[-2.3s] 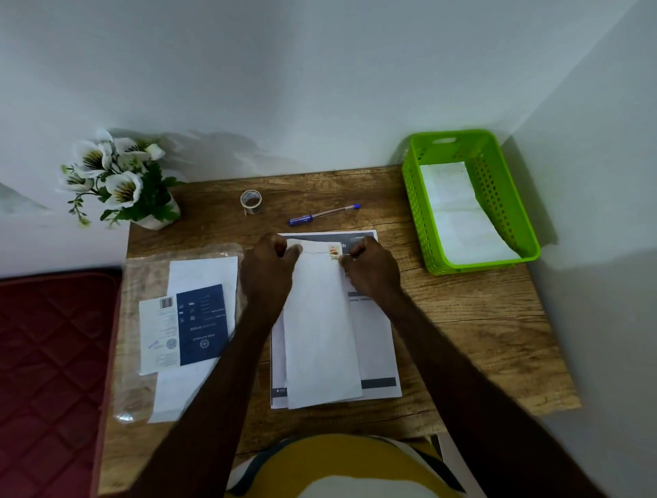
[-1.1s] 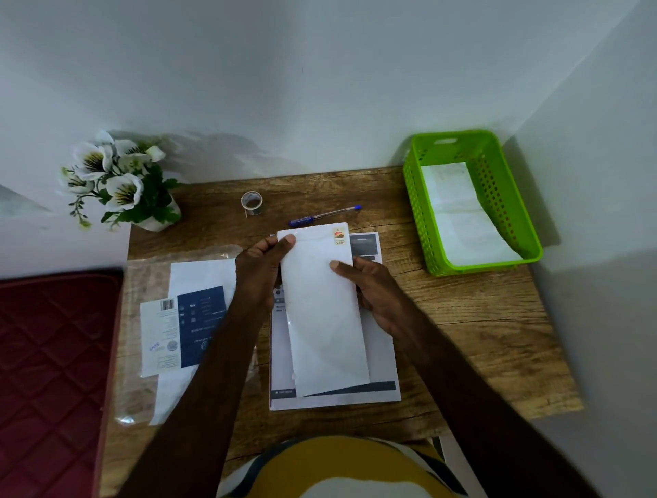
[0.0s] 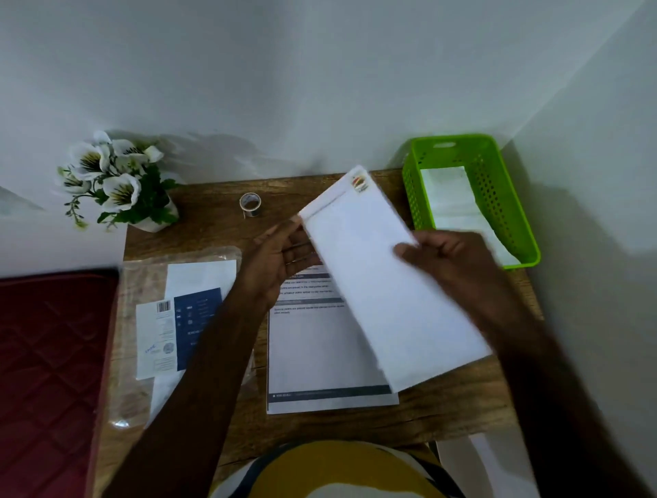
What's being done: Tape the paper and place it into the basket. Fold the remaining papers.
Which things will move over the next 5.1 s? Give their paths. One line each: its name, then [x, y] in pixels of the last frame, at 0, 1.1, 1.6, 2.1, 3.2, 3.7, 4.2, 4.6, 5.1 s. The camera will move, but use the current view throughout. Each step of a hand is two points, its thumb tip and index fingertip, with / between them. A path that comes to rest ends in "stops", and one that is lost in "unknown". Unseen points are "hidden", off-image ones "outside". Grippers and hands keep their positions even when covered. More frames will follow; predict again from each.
white envelope with taped flap: [388, 279] [469, 221] stops
printed paper sheets: [326, 331] [326, 331] [330, 321] [333, 320] [325, 322] [324, 316] stops
left hand: [297, 219]/[308, 220] [296, 257]/[291, 248] [308, 274]/[293, 228] [309, 275]/[287, 223] [297, 287]/[304, 260] [308, 285]/[298, 256] [307, 285]/[294, 256] [310, 283]/[291, 252] [314, 283]/[294, 241]
right hand: [397, 250]/[393, 247] [399, 211]/[399, 211] [342, 276]/[344, 231] [341, 276]/[333, 224] [347, 281]/[346, 257] [332, 282]/[336, 253] [323, 279]/[336, 247] [346, 267]/[359, 241] [330, 283]/[333, 244]

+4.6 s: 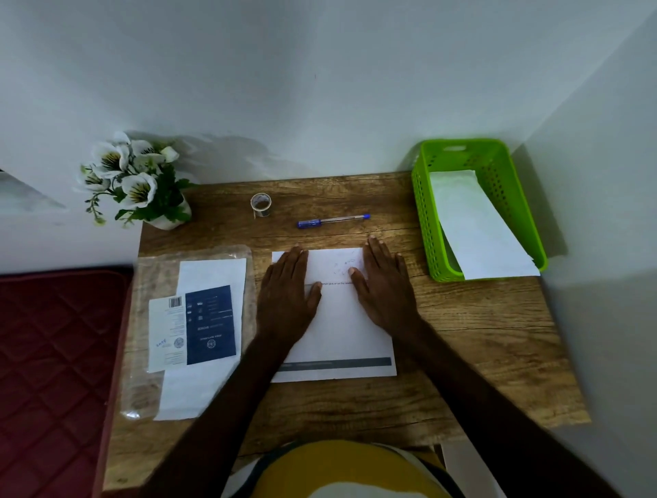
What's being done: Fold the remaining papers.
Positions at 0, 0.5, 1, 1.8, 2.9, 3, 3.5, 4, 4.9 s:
printed paper sheets: [333, 313] [331, 315] [331, 315] [336, 305] [334, 297] [334, 297] [336, 299] [334, 298] [331, 278]
left hand: [318, 283]/[300, 252] [321, 283]/[303, 241] [320, 284]/[304, 242] [306, 279]/[312, 262] [316, 293]/[315, 264] [317, 294]/[315, 263] [323, 292]/[309, 252] [320, 293]/[317, 256] [319, 301]/[315, 267]
right hand: [353, 268]/[367, 242] [338, 283]/[341, 245] [339, 286]/[339, 252] [349, 261]/[343, 253] [323, 297]/[325, 266] [324, 296]/[327, 265] [360, 280]/[365, 250] [352, 290]/[349, 249] [358, 298]/[351, 272]

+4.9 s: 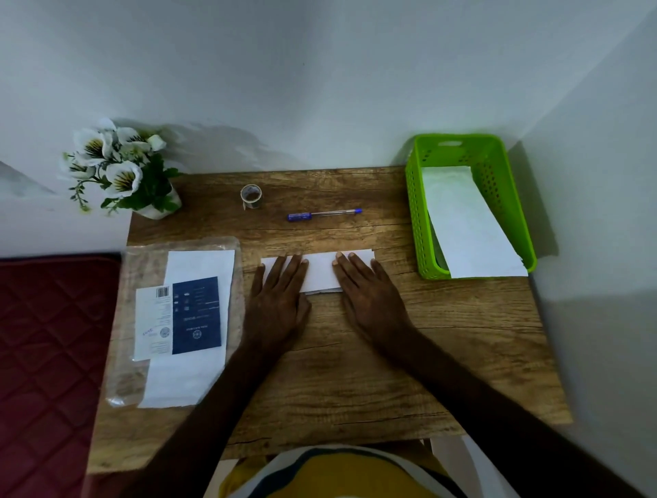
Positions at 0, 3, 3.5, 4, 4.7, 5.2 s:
plain white envelope: [186, 365] [80, 405] [154, 271] [185, 310] [228, 282] [228, 279]
right hand: [345, 293]/[340, 266] [156, 373]/[151, 357] [195, 229]/[191, 224] [219, 331]/[213, 321] [348, 263]/[353, 253] [346, 272]/[384, 266]

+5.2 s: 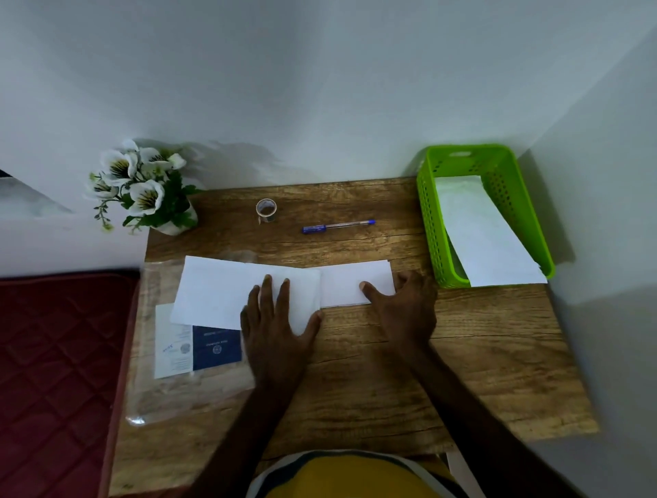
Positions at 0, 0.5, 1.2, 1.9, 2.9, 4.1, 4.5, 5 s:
printed paper sheets: [341, 284] [340, 285] [368, 262] [373, 293] [367, 289] [338, 301] [334, 302] [328, 288]
left hand: [318, 312]/[283, 281] [315, 309]/[284, 282] [313, 310]/[296, 300] [300, 316]/[292, 309] [308, 319]/[296, 314] [310, 320]/[300, 314] [306, 318]/[295, 312] [318, 319]/[308, 315]
right hand: [363, 283]/[400, 276] [358, 276]/[385, 274] [395, 254]/[394, 270] [403, 276]/[405, 289] [403, 278]/[401, 288] [357, 297]/[354, 301] [370, 298]/[365, 309] [327, 293]/[326, 299]

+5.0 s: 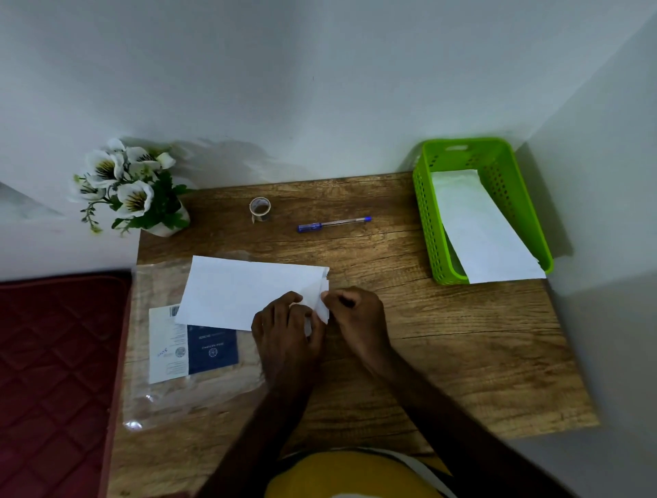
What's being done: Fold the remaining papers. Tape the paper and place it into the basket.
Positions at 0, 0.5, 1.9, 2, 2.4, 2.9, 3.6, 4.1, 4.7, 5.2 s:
plain white envelope: [254, 294] [249, 300] [250, 297] [250, 298] [249, 298] [247, 298] [252, 298] [290, 297] [328, 319] [324, 322]
left hand: [316, 319]/[305, 315] [314, 317]/[304, 313] [314, 333]/[311, 312] [316, 336]/[314, 312] [317, 343]/[314, 316] [316, 276]/[305, 263] [325, 265]/[324, 267] [297, 217]/[298, 220] [285, 253]/[284, 258] [237, 228]/[233, 223]
right hand: [324, 293]/[322, 298] [314, 304]/[312, 299] [321, 296]/[318, 279] [320, 291]/[318, 270] [318, 288]/[324, 258] [319, 297]/[341, 257] [322, 280]/[321, 288] [355, 269]/[349, 276] [349, 245]/[351, 248] [347, 256]/[342, 245]

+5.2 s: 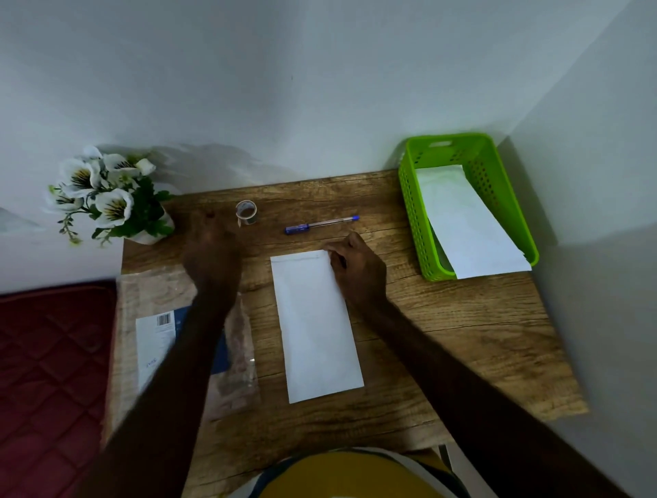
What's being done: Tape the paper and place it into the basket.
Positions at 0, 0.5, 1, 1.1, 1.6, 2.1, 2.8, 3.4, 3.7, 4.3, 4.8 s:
small tape roll: [246, 212] [246, 211] [275, 230] [283, 238] [302, 256] [300, 266] [271, 244] [240, 219] stops
small piece of tape: hidden hidden hidden hidden hidden hidden [323, 252] [339, 259] [335, 259] [324, 266] [330, 253]
left hand: [222, 232]/[217, 228] [234, 223]/[238, 211] [279, 236]/[280, 234] [285, 242]/[288, 244] [294, 266]/[303, 264] [296, 274]/[302, 269] [269, 256]/[267, 248] [265, 225]/[253, 224] [329, 271]/[317, 264] [313, 266]/[314, 265] [321, 246]/[318, 249]
right hand: [335, 256]/[330, 246] [335, 253]/[330, 247] [332, 248]/[328, 242] [324, 242]/[323, 235] [310, 256]/[310, 241] [312, 262]/[313, 257] [331, 250]/[331, 247] [338, 259]/[340, 260] [332, 258]/[336, 257] [328, 264]/[334, 271] [331, 255]/[330, 267]

